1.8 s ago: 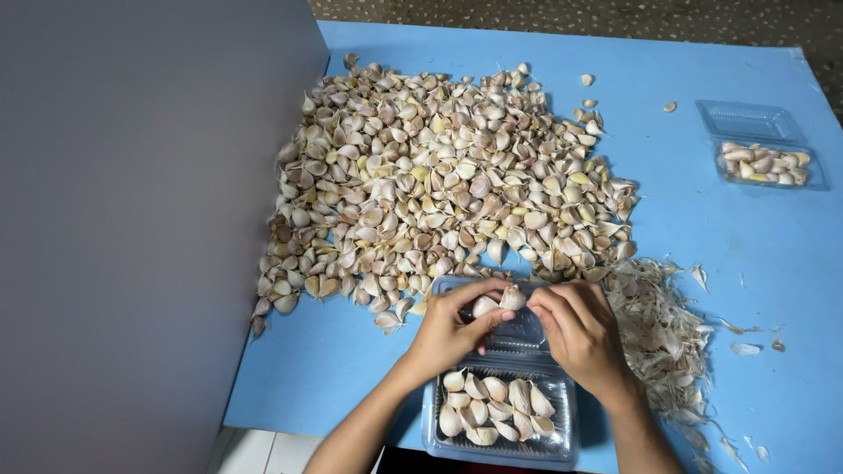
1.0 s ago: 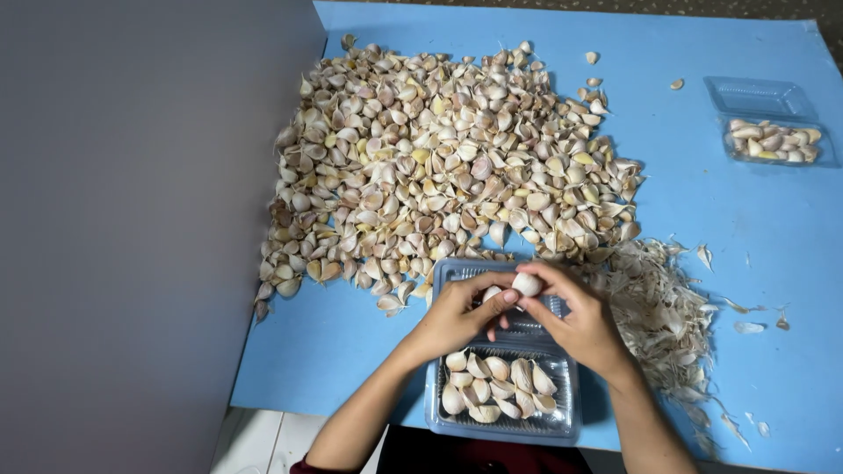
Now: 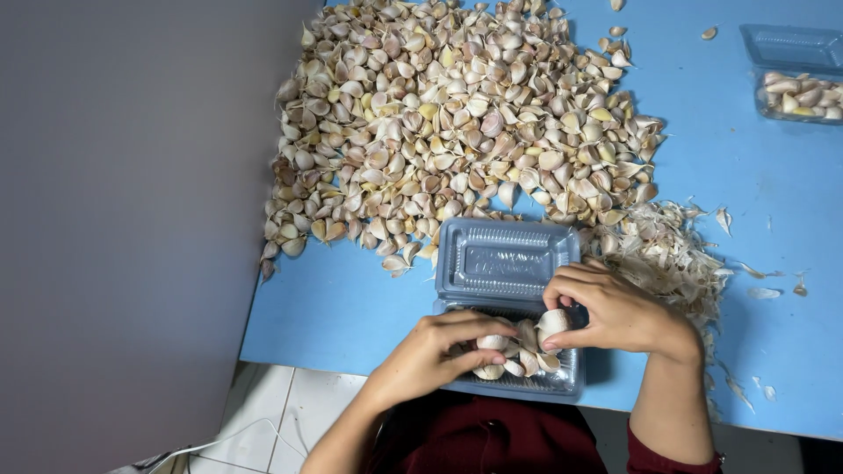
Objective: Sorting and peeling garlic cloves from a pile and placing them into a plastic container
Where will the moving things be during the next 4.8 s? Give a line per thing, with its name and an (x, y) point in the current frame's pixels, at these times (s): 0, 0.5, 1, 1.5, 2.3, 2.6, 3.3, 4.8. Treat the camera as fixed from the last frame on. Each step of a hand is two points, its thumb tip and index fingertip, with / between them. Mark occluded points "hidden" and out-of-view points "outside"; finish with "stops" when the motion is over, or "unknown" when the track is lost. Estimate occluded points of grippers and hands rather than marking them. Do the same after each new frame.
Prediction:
rounded white garlic clove: (493, 342) (502, 349) (505, 345) (516, 325) (509, 322) (507, 321) (509, 313) (509, 313)
left hand: (501, 362)/(514, 335) (510, 370)/(514, 344) (506, 365)/(514, 339) (496, 342)/(508, 312) (486, 343)/(493, 320) (488, 337)/(489, 312) (496, 233)/(501, 223) (486, 193)/(496, 170)
right hand: (552, 346)/(558, 313) (561, 322)/(558, 321) (548, 319)/(540, 297) (539, 316)/(532, 296) (510, 341)/(502, 325) (507, 334)/(505, 322) (565, 251)/(556, 249) (529, 195)/(522, 167)

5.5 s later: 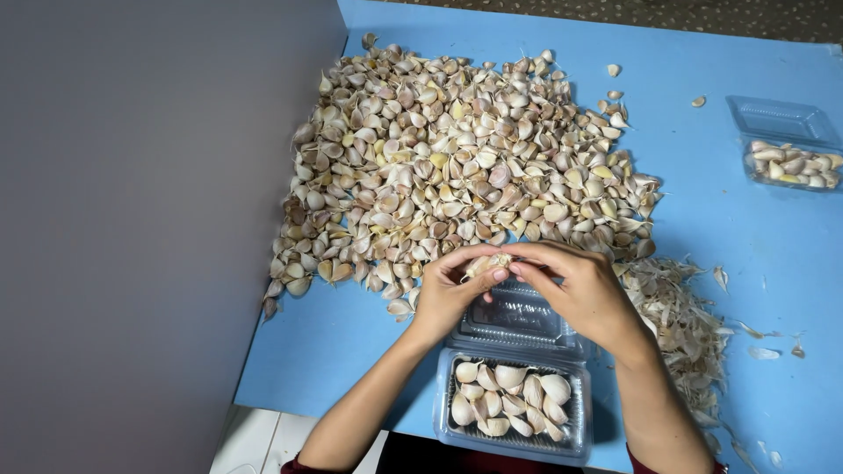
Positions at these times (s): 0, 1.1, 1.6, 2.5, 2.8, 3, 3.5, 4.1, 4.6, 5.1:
left hand: (506, 274)/(500, 250) (509, 277)/(502, 254) (510, 280)/(505, 256) (488, 263)/(491, 244) (496, 262)/(495, 241) (497, 264)/(495, 242) stops
right hand: (524, 268)/(506, 249) (528, 265)/(512, 258) (532, 263)/(519, 253) (529, 260)/(517, 257) (528, 254)/(514, 253) (524, 252)/(514, 246) (527, 243)/(522, 241) (540, 231)/(528, 217) (519, 248)/(514, 248) (521, 255)/(515, 248)

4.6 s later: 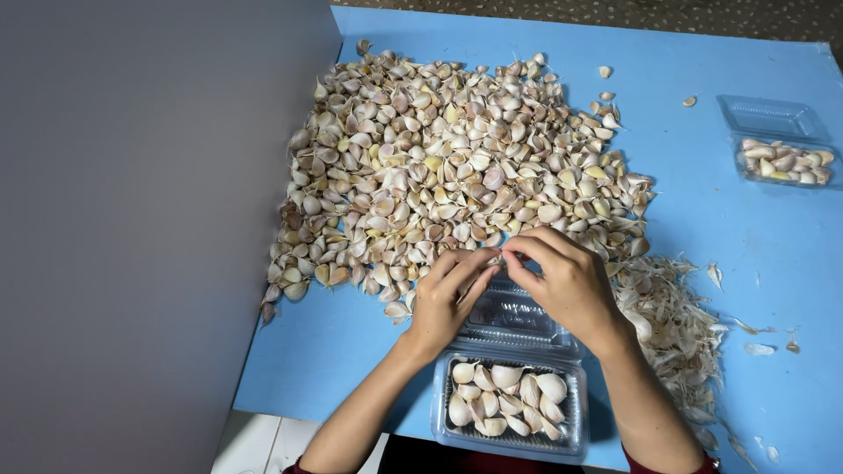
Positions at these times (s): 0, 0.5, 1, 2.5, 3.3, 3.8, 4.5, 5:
slim pale garlic clove: (494, 261) (495, 262) (494, 262) (492, 253) (476, 260) stops
left hand: (495, 269)/(498, 252) (494, 268)/(498, 252) (490, 270)/(496, 254) (480, 259)/(475, 226) (480, 264)/(474, 252) (492, 267)/(481, 254) stops
right hand: (510, 250)/(505, 249) (513, 256)/(507, 249) (512, 254)/(506, 251) (498, 272)/(489, 238) (501, 266)/(488, 259) (506, 263)/(495, 257) (504, 263)/(495, 260) (505, 271)/(495, 265)

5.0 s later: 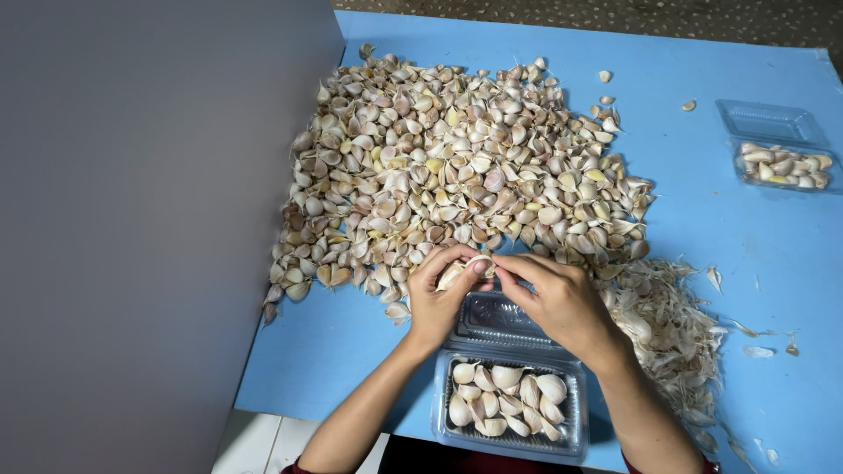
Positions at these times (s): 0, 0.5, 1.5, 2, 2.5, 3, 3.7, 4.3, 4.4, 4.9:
pointed beige garlic clove: (449, 275) (447, 277) (444, 280) (446, 282) (451, 290) (450, 292) (444, 277) stops
left hand: (489, 264)/(481, 253) (490, 266)/(483, 257) (478, 268)/(476, 260) (483, 270)/(480, 260) (484, 276)/(476, 264) (482, 277)/(474, 266) (472, 262)/(470, 253) stops

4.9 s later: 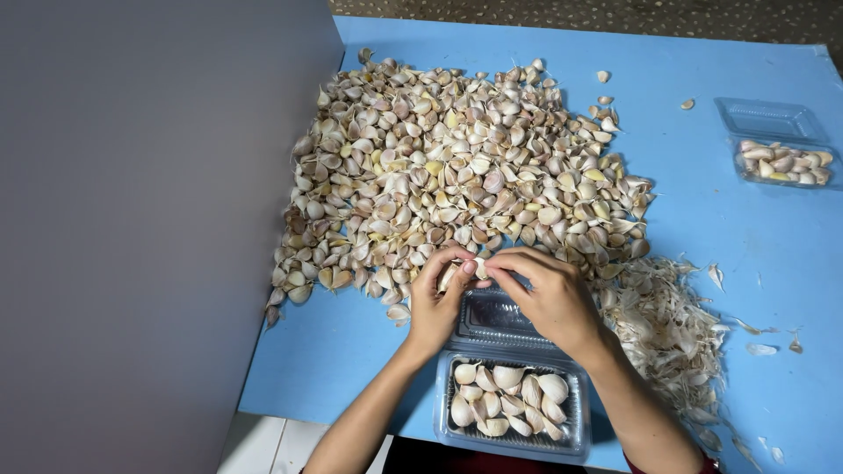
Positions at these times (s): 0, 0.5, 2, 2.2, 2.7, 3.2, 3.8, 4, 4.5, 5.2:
pointed beige garlic clove: (447, 276) (456, 280) (463, 291) (462, 291) (458, 288) (462, 288) (481, 266) (486, 267) (481, 266) (478, 266)
slim pale garlic clove: (481, 267) (480, 267) (480, 267) (482, 262) (466, 250) (463, 256) hidden hidden hidden hidden
left hand: (472, 260)/(474, 253) (498, 283)/(484, 241) (460, 259)/(484, 250) (462, 261)/(483, 248) (446, 254)/(465, 244) (445, 251)/(468, 247) (478, 273)/(490, 258) (482, 279)/(495, 269) (478, 271)/(496, 277) (470, 270)/(490, 275)
right hand: (497, 268)/(487, 268) (501, 267)/(486, 237) (510, 261)/(498, 257) (513, 257)/(502, 256) (475, 291)/(476, 273) (466, 298)/(465, 279) (498, 280)/(479, 247) (505, 277)/(485, 242) (498, 272)/(491, 270) (497, 274)/(493, 267)

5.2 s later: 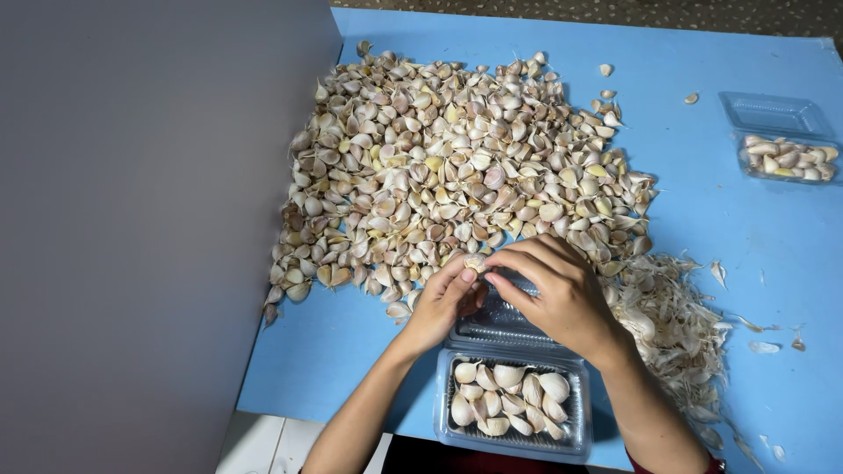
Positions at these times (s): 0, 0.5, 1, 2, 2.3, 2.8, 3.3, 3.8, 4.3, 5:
pointed beige garlic clove: (476, 263) (482, 267) (495, 276) (486, 279) (482, 272) (481, 268) (481, 267) (486, 274) (484, 273) (480, 267)
slim pale garlic clove: hidden (464, 271) (465, 284) (454, 290) (452, 287) (447, 285) (449, 287) stops
left hand: (468, 267)/(488, 272) (487, 277)/(483, 249) (497, 290)/(494, 261) (494, 291)/(489, 283) (489, 284)/(488, 277) (477, 275)/(479, 274) (484, 278)/(488, 268) (483, 283)/(488, 272) (485, 283)/(489, 260) (485, 281)/(485, 262)
right hand: (495, 271)/(491, 264) (522, 243)/(507, 229) (508, 289)/(482, 264) (515, 278)/(498, 267) (513, 284)/(498, 269) (504, 281)/(488, 273) (502, 279)/(490, 271) (512, 261)/(503, 258) (553, 237)/(541, 227) (502, 266)/(499, 267)

